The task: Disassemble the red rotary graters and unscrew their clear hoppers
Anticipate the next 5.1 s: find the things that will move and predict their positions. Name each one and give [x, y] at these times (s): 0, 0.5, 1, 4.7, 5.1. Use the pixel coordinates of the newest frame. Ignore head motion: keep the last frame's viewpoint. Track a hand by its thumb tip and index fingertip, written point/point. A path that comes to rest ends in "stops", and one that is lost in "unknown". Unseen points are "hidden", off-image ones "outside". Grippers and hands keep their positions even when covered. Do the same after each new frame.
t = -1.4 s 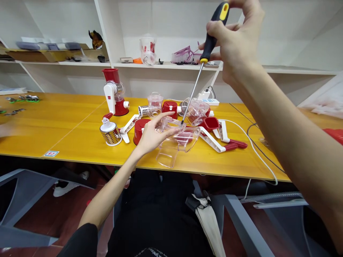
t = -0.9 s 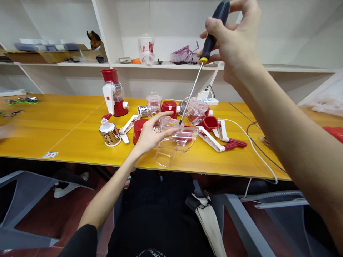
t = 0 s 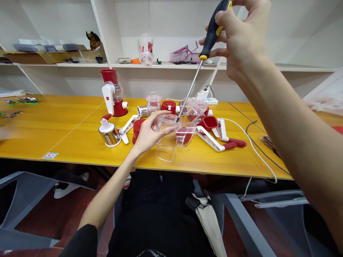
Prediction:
black and yellow screwdriver: [203, 57] [199, 61] [198, 62] [303, 104] [279, 105]
left hand: [176, 129]/[171, 114] [178, 135]/[170, 121] [177, 136]/[170, 121] [198, 109]/[189, 110] [191, 124]/[183, 119]
right hand: [219, 26]/[226, 7] [213, 27]/[219, 6] [214, 10]/outside outside [331, 97]/outside

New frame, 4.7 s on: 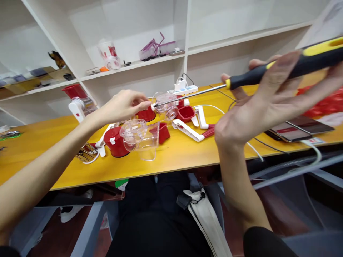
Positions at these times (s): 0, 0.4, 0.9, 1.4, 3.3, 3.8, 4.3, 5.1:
black and yellow screwdriver: [241, 80] [219, 86] [199, 94] [190, 98] [173, 76] [150, 63] [123, 60] [103, 59]
clear plastic grater hopper: [140, 137] [144, 137] [141, 137] [140, 138] [141, 145] [135, 145] [127, 147] [129, 141]
left hand: [154, 107]/[151, 110] [150, 126]/[148, 120] [145, 128]/[142, 119] [143, 137]/[139, 121] [137, 143]/[140, 128] [135, 139]/[139, 128] [134, 148]/[136, 131] [128, 146]/[131, 127]
right hand: [279, 63]/[341, 43] [255, 67]/[286, 57] [226, 74]/[251, 68] [215, 81]/[244, 71] [185, 35]/outside [140, 7]/outside unknown

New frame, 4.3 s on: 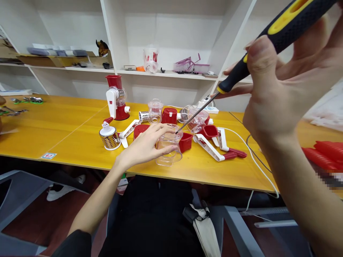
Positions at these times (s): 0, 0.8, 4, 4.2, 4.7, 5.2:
black and yellow screwdriver: [233, 78] [214, 72] [187, 70] [188, 70] [191, 71] [188, 70]
left hand: [178, 148]/[178, 134] [163, 144]/[170, 128] stops
right hand: [264, 37]/outside [237, 29]/outside outside/[207, 6] outside/[217, 7] outside/[219, 2] outside/[205, 11]

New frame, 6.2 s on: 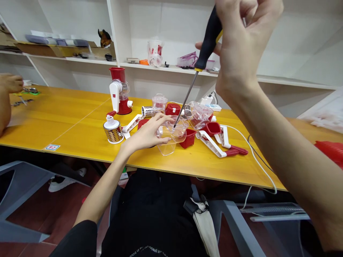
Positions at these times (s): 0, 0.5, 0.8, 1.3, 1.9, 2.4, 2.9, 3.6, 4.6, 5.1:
black and yellow screwdriver: [202, 62] [200, 62] [202, 62] [200, 63] [202, 64] [201, 64] [195, 63] [197, 62] [201, 64] [193, 63]
right hand: outside outside outside outside outside outside outside [205, 7]/outside [211, 7]/[215, 2] [196, 12]/outside

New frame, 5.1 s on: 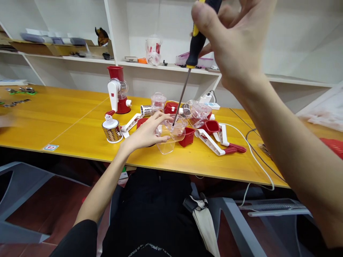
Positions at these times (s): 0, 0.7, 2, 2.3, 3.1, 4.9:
black and yellow screwdriver: [192, 60] [197, 60] [204, 61] [199, 61] [199, 60] [197, 59]
right hand: [195, 7]/outside outside outside outside outside [205, 2]/outside

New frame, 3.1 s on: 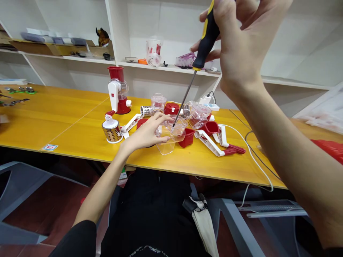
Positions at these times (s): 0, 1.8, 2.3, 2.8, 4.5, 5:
left hand: [167, 138]/[175, 123] [168, 138]/[175, 123] [168, 138]/[175, 123] [168, 138]/[175, 123] [176, 135]/[173, 115] [173, 143]/[164, 113]
right hand: outside [206, 7]/outside unknown

